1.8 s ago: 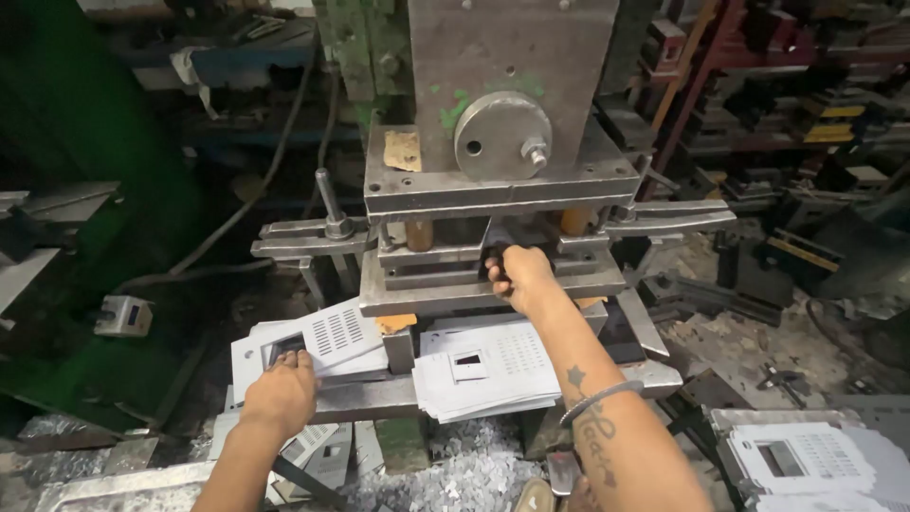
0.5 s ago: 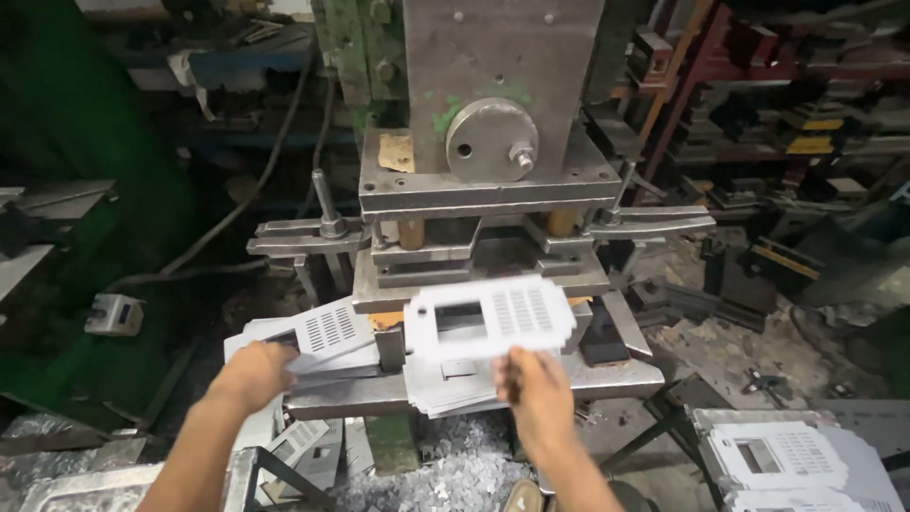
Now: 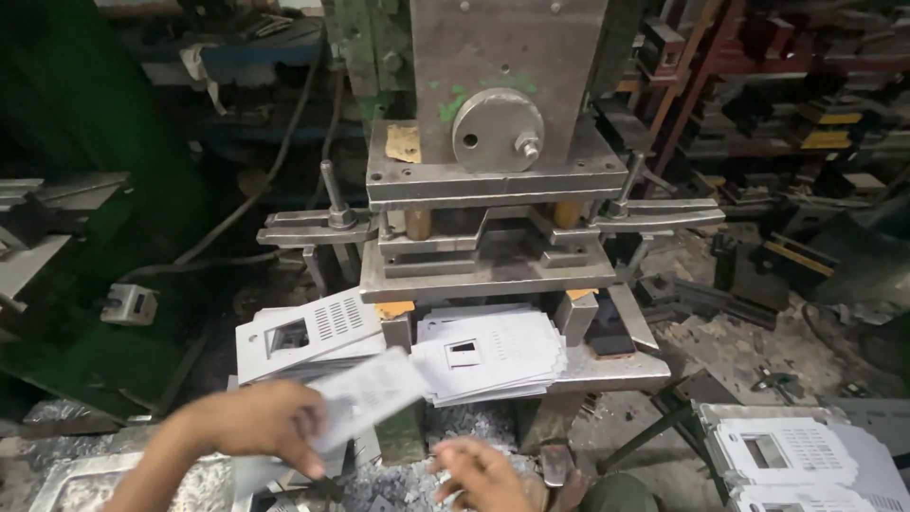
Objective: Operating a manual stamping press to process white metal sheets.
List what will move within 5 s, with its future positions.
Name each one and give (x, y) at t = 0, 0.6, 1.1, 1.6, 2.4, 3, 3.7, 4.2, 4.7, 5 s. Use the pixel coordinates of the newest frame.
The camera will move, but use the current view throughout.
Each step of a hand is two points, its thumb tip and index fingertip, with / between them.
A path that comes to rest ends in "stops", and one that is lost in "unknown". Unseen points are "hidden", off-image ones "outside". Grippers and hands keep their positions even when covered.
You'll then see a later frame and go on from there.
white vented metal sheet: (338, 410) (493, 276) (495, 226) (495, 224) (490, 232) (488, 349) (468, 344) stops
white vented metal sheet: (309, 331) (309, 331) (309, 331) (309, 331) (309, 331) (309, 327) (457, 386) (505, 234) (498, 230) (499, 226)
left hand: (312, 476)/(315, 439) (330, 388)/(303, 339) (320, 387)/(299, 337) (319, 379)/(301, 336) (291, 363)/(298, 346) (299, 360)/(301, 342) (353, 365)/(335, 345) (316, 392)/(295, 340) stops
right hand: (450, 454)/(440, 454) (517, 278)/(511, 281) (498, 249)/(485, 253) (497, 250)/(490, 246) (501, 245)/(491, 241) (523, 376)/(520, 388) (479, 402)/(470, 403) (501, 274)/(493, 277) (511, 249)/(499, 244) (505, 253)/(497, 248)

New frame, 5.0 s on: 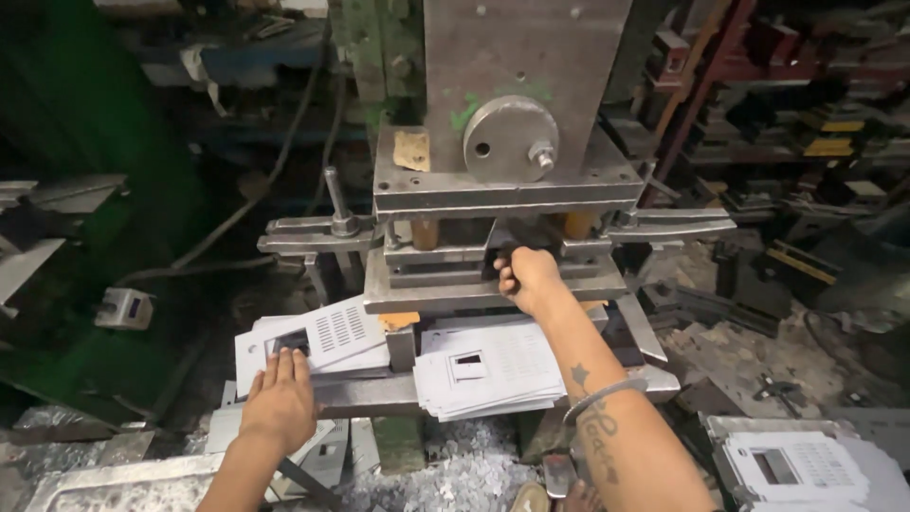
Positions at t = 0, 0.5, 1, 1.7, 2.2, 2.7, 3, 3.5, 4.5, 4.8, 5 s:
white vented metal sheet: (509, 236) (506, 236) (505, 237) (508, 240) (510, 354) (499, 365) stops
white vented metal sheet: (311, 338) (311, 338) (311, 338) (309, 339) (313, 339) (389, 431) (479, 382) (515, 252) (509, 240) stops
left hand: (316, 405)/(293, 351) (312, 405)/(292, 353) (306, 400)/(288, 353) (286, 375)/(292, 373) (292, 388)/(296, 362) (372, 508)/(370, 457) (362, 385)/(341, 343) (315, 390)/(297, 352) (296, 385)/(295, 352) (298, 378)/(296, 355) (298, 375)/(296, 356)
right hand: (513, 263)/(505, 258) (513, 260)/(505, 255) (511, 262)/(502, 255) (517, 260)/(509, 253) (539, 380)/(528, 388) (440, 469)/(428, 454) (510, 407)/(500, 409) (512, 291)/(499, 294) (506, 262)/(498, 263) stops

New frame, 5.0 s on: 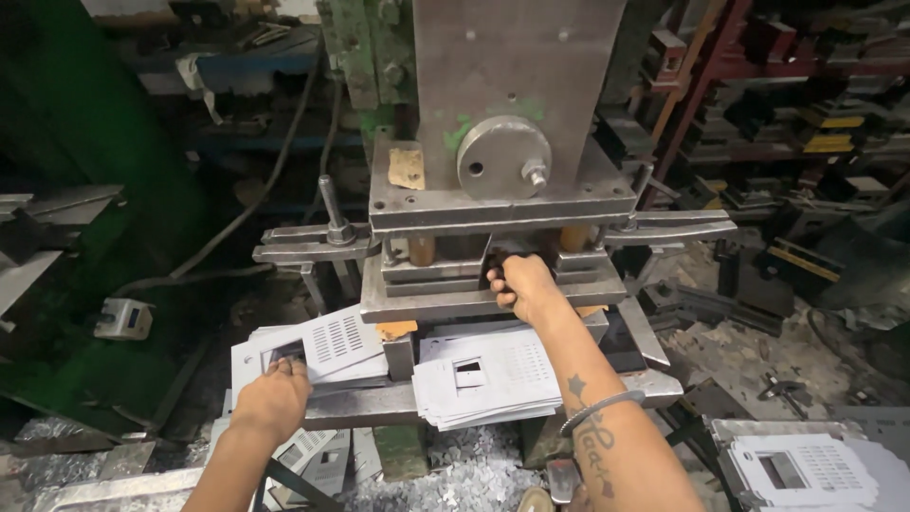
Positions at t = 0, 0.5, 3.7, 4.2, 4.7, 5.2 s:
white vented metal sheet: (502, 247) (497, 240) (500, 419) stops
white vented metal sheet: (307, 347) (307, 347) (308, 357) (422, 473) (492, 346) (517, 246)
left hand: (294, 384)/(292, 365) (282, 383)/(286, 368) (315, 398)/(301, 369) outside/(397, 505) (368, 365)/(361, 365) (331, 418)/(307, 364)

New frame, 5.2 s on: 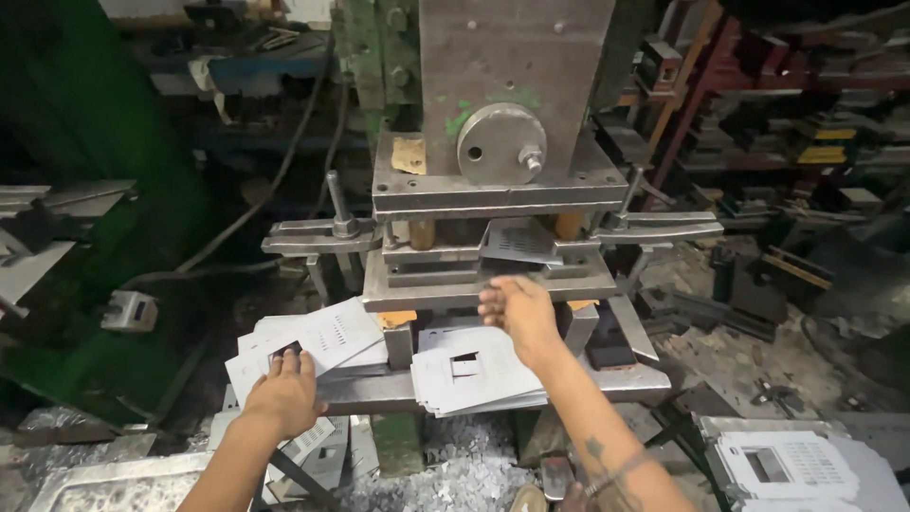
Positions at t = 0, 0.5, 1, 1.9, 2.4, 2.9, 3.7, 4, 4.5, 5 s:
white vented metal sheet: (509, 246) (499, 233) (498, 237) (493, 238) (480, 359) stops
white vented metal sheet: (306, 350) (306, 350) (306, 350) (306, 350) (297, 346) (406, 423) (509, 245) (504, 236) stops
left hand: (323, 408)/(302, 354) (319, 411)/(296, 351) (320, 410)/(298, 350) (287, 387)/(296, 350) (271, 391)/(282, 362) (364, 494)/(375, 443) (321, 414)/(300, 357) (323, 412)/(301, 356) (320, 409)/(299, 352) (285, 381)/(296, 365)
right hand: (505, 280)/(492, 285) (511, 258)/(501, 254) (499, 262)/(496, 261) (502, 245)/(496, 248) (510, 391)/(502, 416) (415, 448)/(403, 440) (498, 280)/(486, 284) (501, 260)/(488, 264) stops

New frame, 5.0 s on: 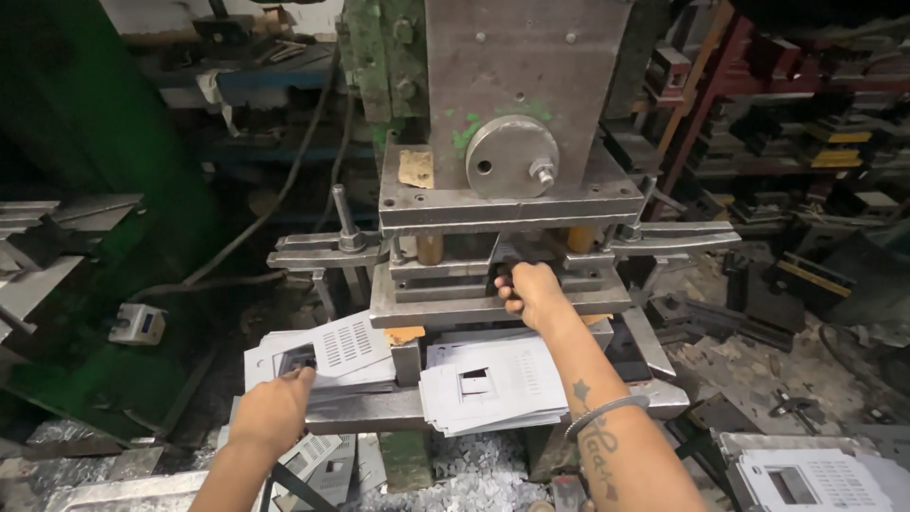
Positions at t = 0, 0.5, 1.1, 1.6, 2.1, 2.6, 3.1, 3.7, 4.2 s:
white vented metal sheet: (509, 249) (507, 255) (505, 363) (491, 381) stops
white vented metal sheet: (317, 354) (317, 354) (316, 364) (413, 464) (512, 265) (510, 251) (509, 247) (507, 259) (502, 306)
left hand: (291, 399)/(302, 382) (285, 401)/(299, 379) (279, 396)/(292, 362) outside/(401, 473) (327, 414)/(299, 369) (318, 430)/(299, 372) (321, 429)/(299, 368) (320, 426)/(300, 367) (309, 434)/(300, 368)
right hand: (510, 268)/(504, 273) (515, 274)/(503, 272) (543, 396)/(532, 406) (451, 463)/(441, 456) (536, 287)/(526, 289) (512, 274)/(498, 279) (518, 275)/(511, 275) (519, 274)/(508, 270) (532, 329)/(526, 336)

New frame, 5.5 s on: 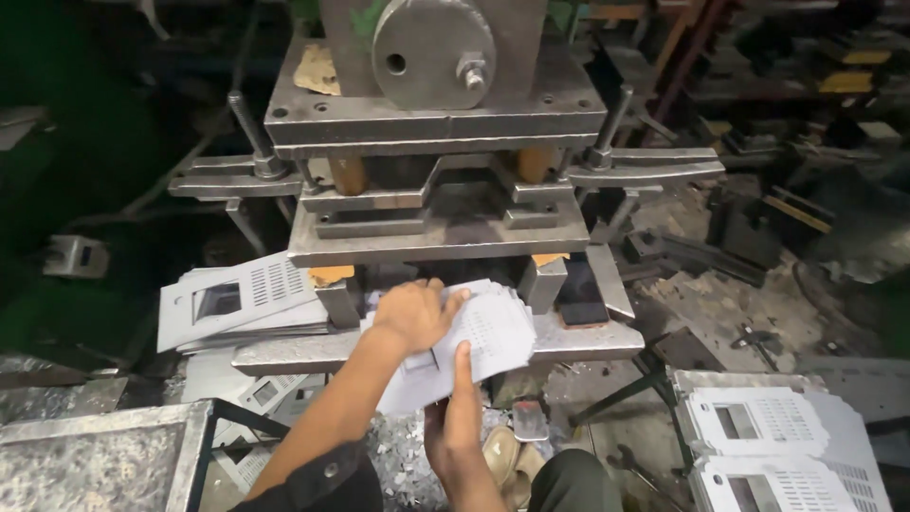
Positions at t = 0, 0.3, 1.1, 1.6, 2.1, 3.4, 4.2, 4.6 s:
stack of white metal sheets: (452, 346) (447, 377) (454, 383) (456, 379) (457, 379) (447, 389) (452, 387) (443, 415)
left hand: (462, 297)/(434, 300) (443, 328)/(417, 336) (465, 262)/(447, 274) (462, 265)/(456, 262) (472, 256)/(475, 238) (423, 296)/(410, 299) (418, 320)/(400, 313) (426, 361)/(451, 391)
right hand: (470, 350)/(441, 341) (471, 359)/(445, 347) (476, 365)/(466, 358) (477, 363)/(462, 356) (467, 365)/(468, 345) (471, 373)/(465, 363) (474, 372)/(467, 364) (458, 388)/(448, 389)

